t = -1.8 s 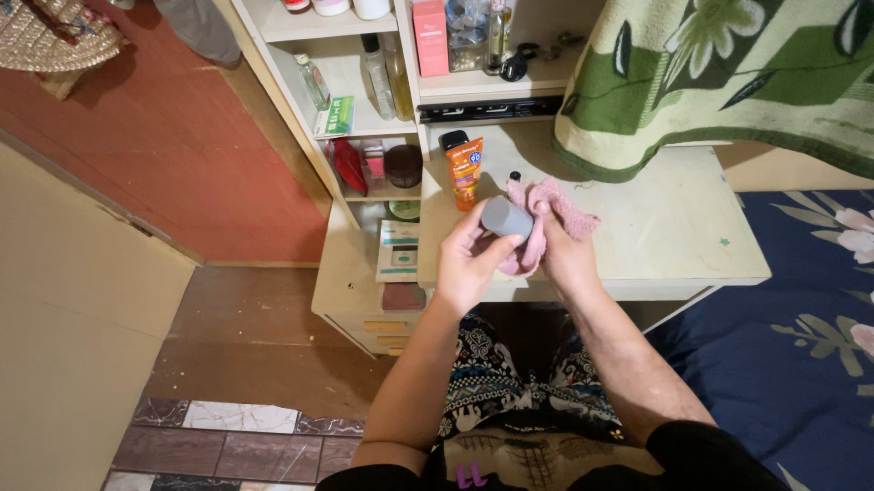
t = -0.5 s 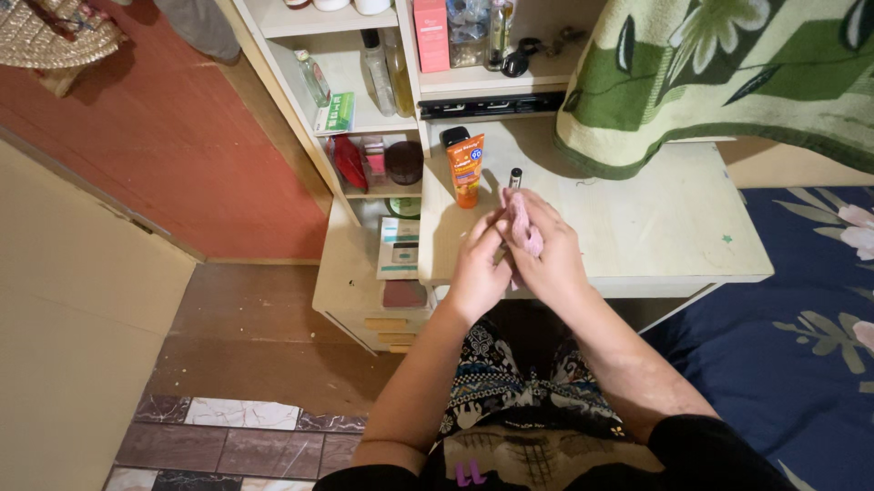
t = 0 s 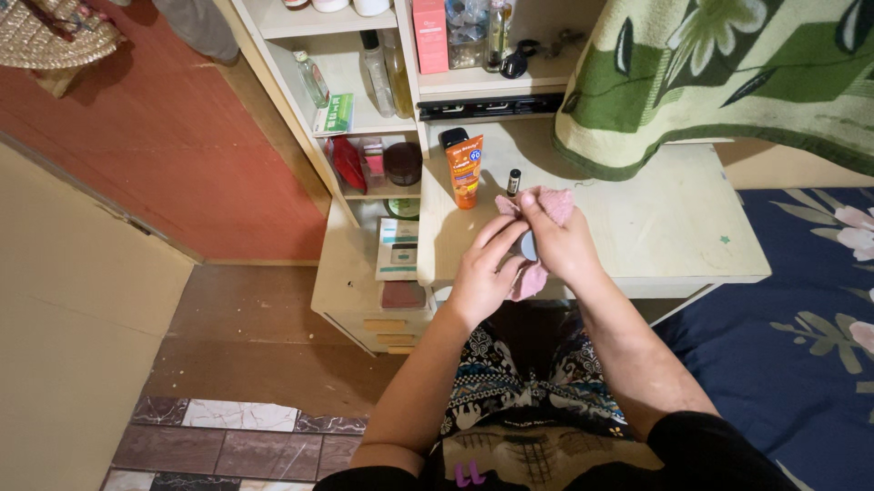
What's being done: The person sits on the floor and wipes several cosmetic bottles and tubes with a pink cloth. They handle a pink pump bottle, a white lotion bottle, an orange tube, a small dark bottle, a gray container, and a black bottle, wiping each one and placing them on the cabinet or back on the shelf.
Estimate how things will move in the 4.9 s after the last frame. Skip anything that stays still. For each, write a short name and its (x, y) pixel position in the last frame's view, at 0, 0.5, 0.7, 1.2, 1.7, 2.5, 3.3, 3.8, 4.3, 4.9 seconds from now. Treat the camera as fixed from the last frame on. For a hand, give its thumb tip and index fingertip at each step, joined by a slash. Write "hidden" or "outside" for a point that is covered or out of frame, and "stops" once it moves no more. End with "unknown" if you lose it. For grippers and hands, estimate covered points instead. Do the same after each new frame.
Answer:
gray cylindrical container: (527, 245) (528, 240) (520, 237) (503, 222) (508, 236) (516, 258) (498, 221) (503, 253) (509, 241) (520, 231)
pink cloth: (541, 225) (544, 229) (544, 228) (547, 224) (499, 233) (520, 228) (510, 248) (516, 234) (535, 227) (539, 245)
left hand: (521, 259)/(523, 225) (531, 265)/(524, 221) (529, 259)/(521, 215) (510, 231)/(503, 212) (487, 226)/(502, 212) (506, 243)/(519, 223) (494, 233)/(505, 222) (512, 250)/(522, 230) (514, 252)/(511, 220) (511, 243)/(506, 211)
right hand: (526, 197)/(515, 204) (539, 198)/(514, 206) (538, 202)/(516, 211) (541, 204)/(537, 197) (489, 265)/(487, 212) (522, 204)/(510, 209) (502, 244)/(513, 193) (513, 216)/(511, 209) (547, 195)/(520, 198) (539, 222)/(519, 216)

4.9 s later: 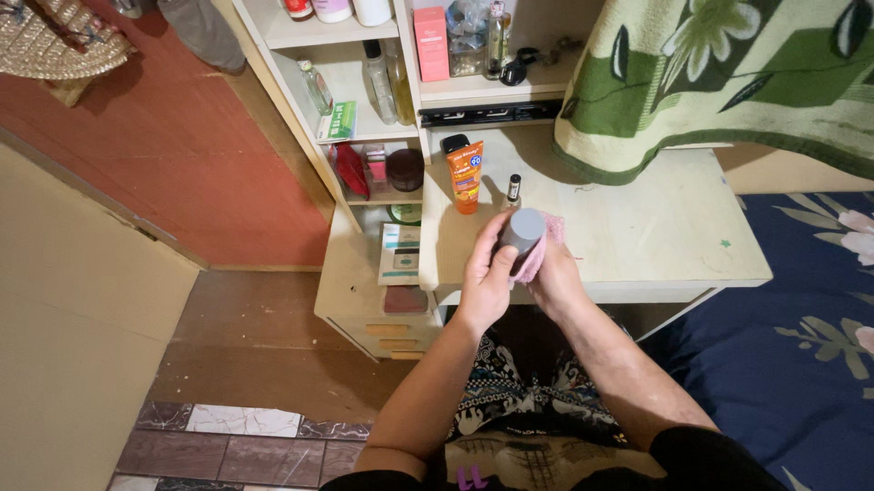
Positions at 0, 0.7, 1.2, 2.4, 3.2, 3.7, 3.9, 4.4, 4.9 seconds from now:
pink cloth: (539, 248) (516, 265) (523, 258) (537, 243) (543, 261) (551, 252) (548, 259) (545, 227) (519, 240)
left hand: (512, 247)/(507, 215) (495, 235)/(496, 212) (504, 241)/(498, 214) (524, 253)/(506, 213) (537, 268)/(530, 221) (545, 265)/(534, 220) (542, 260)/(529, 218) (532, 251)/(516, 211) (526, 257)/(507, 220)
right hand: (540, 225)/(519, 220) (507, 251)/(516, 210) (508, 260)/(510, 215) (533, 225)/(531, 219) (544, 207)/(515, 212) (572, 200)/(516, 209) (567, 205)/(528, 208) (544, 219)/(533, 209) (514, 252)/(504, 215)

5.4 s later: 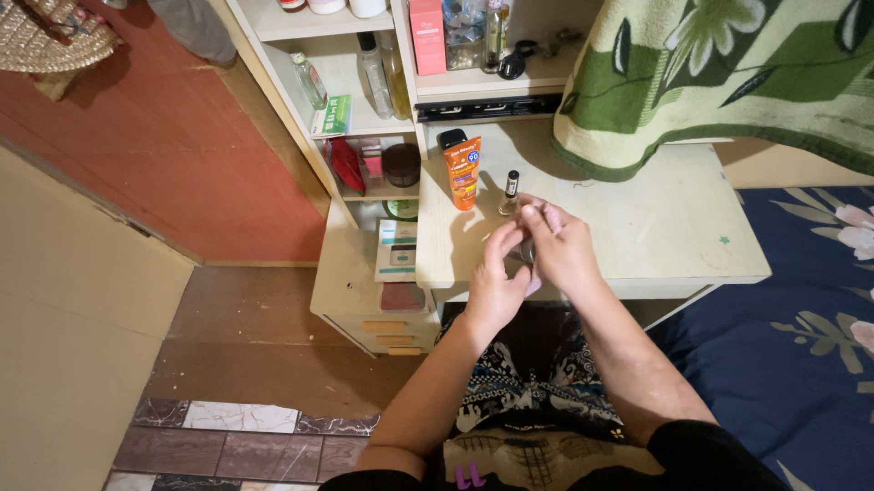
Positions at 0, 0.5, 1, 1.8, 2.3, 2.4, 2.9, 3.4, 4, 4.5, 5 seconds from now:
gray cylindrical container: (524, 251) (536, 246) (527, 230) (502, 237) (521, 241) (526, 245) (512, 233) (500, 230) (491, 217) stops
pink cloth: (545, 218) (554, 251) (544, 244) (527, 247) (537, 263) (538, 271) (540, 257) (522, 240) (542, 253) stops
left hand: (527, 267)/(510, 223) (540, 263)/(530, 229) (529, 253)/(517, 215) (512, 244)/(512, 221) (533, 261)/(519, 224) (536, 265)/(523, 226) (524, 250)/(506, 215) (509, 240)/(507, 216) (504, 229)/(486, 195) (494, 225)/(477, 194) (379, 97)/(350, 67)
right hand: (527, 212)/(519, 203) (544, 203)/(522, 217) (548, 208)/(532, 203) (521, 220)/(509, 199) (540, 205)/(518, 227) (540, 205)/(520, 230) (534, 214)/(530, 225) (510, 235)/(506, 212) (547, 202)/(540, 188) (540, 207)/(534, 195) (537, 205)/(529, 197)

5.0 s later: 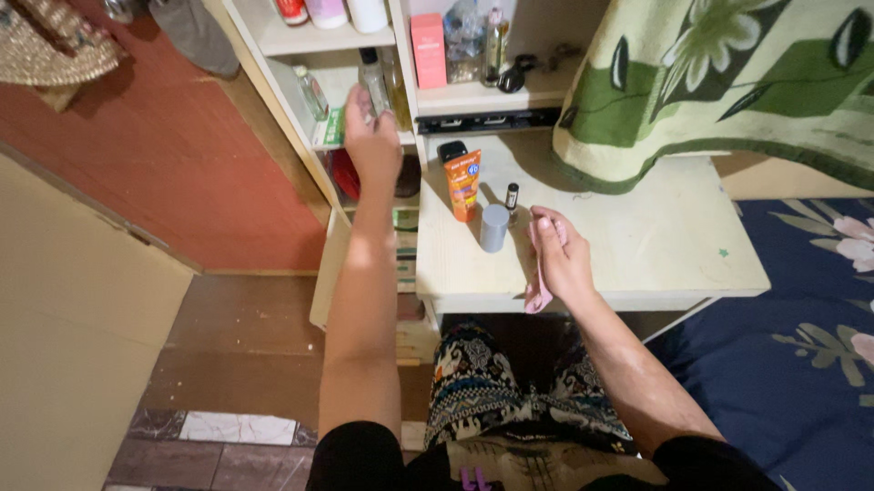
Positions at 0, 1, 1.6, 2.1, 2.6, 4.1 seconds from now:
pink cloth: (542, 269) (540, 264) (545, 232) (491, 219) (544, 198) (571, 245)
clear Master cleanser bottle with black cap and label: (373, 82) (361, 91) (427, 207) (515, 269) (536, 261) (524, 278)
left hand: (386, 113)/(359, 83) (373, 105)/(344, 81) (440, 201)/(434, 178) (518, 248)/(515, 215) (540, 268)/(524, 228) (506, 248)/(542, 254)
right hand: (541, 221)/(533, 213) (548, 217)/(544, 212) (573, 193)/(568, 202) (496, 237)/(482, 203) (551, 177)/(532, 185) (558, 228)/(519, 218)

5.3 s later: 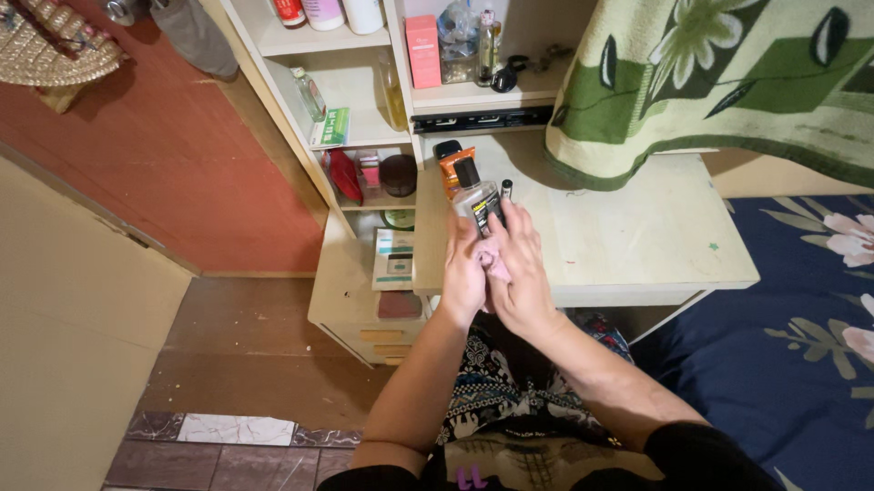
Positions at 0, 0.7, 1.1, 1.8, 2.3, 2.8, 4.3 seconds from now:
pink cloth: (492, 259) (534, 202) (524, 230) (486, 264) (511, 256) (494, 242) (494, 226)
clear Master cleanser bottle with black cap and label: (479, 210) (508, 232) (491, 226) (460, 213) (473, 215) (500, 202) (495, 207)
left hand: (463, 218)/(486, 198) (514, 243)/(507, 208) (496, 235)/(477, 201) (438, 210)/(469, 197) (453, 210)/(462, 182) (494, 236)/(510, 218) (474, 237)/(504, 212)
right hand: (495, 258)/(493, 223) (537, 194)/(518, 177) (528, 219)/(504, 223) (477, 270)/(490, 220) (508, 252)/(497, 240) (493, 239)/(504, 182) (497, 227)/(510, 174)

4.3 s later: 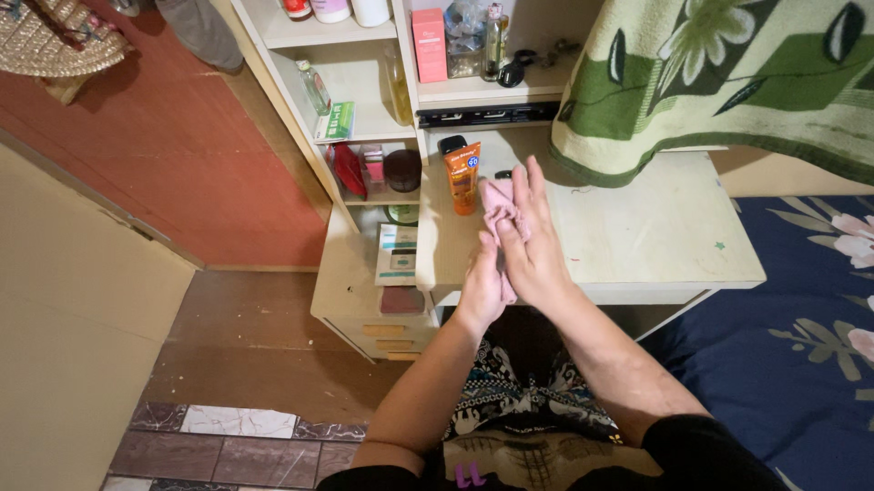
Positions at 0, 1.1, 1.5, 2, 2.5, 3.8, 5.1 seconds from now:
pink cloth: (501, 221) (534, 199) (536, 206) (569, 226) (568, 236) (526, 214) (539, 238)
clear Master cleanser bottle with black cap and label: (501, 202) (514, 243) (511, 238) (521, 262) (520, 274) (497, 230) (477, 220)
left hand: (480, 232)/(511, 207) (521, 246)/(518, 217) (522, 247)/(506, 209) (498, 237)/(540, 247) (499, 239)/(539, 254) (506, 244)/(485, 208) (458, 226)/(452, 192)
right hand: (504, 222)/(518, 168) (537, 185)/(524, 170) (521, 206)/(511, 199) (559, 217)/(521, 212) (561, 226)/(523, 221) (527, 207)/(516, 195) (550, 222)/(526, 210)

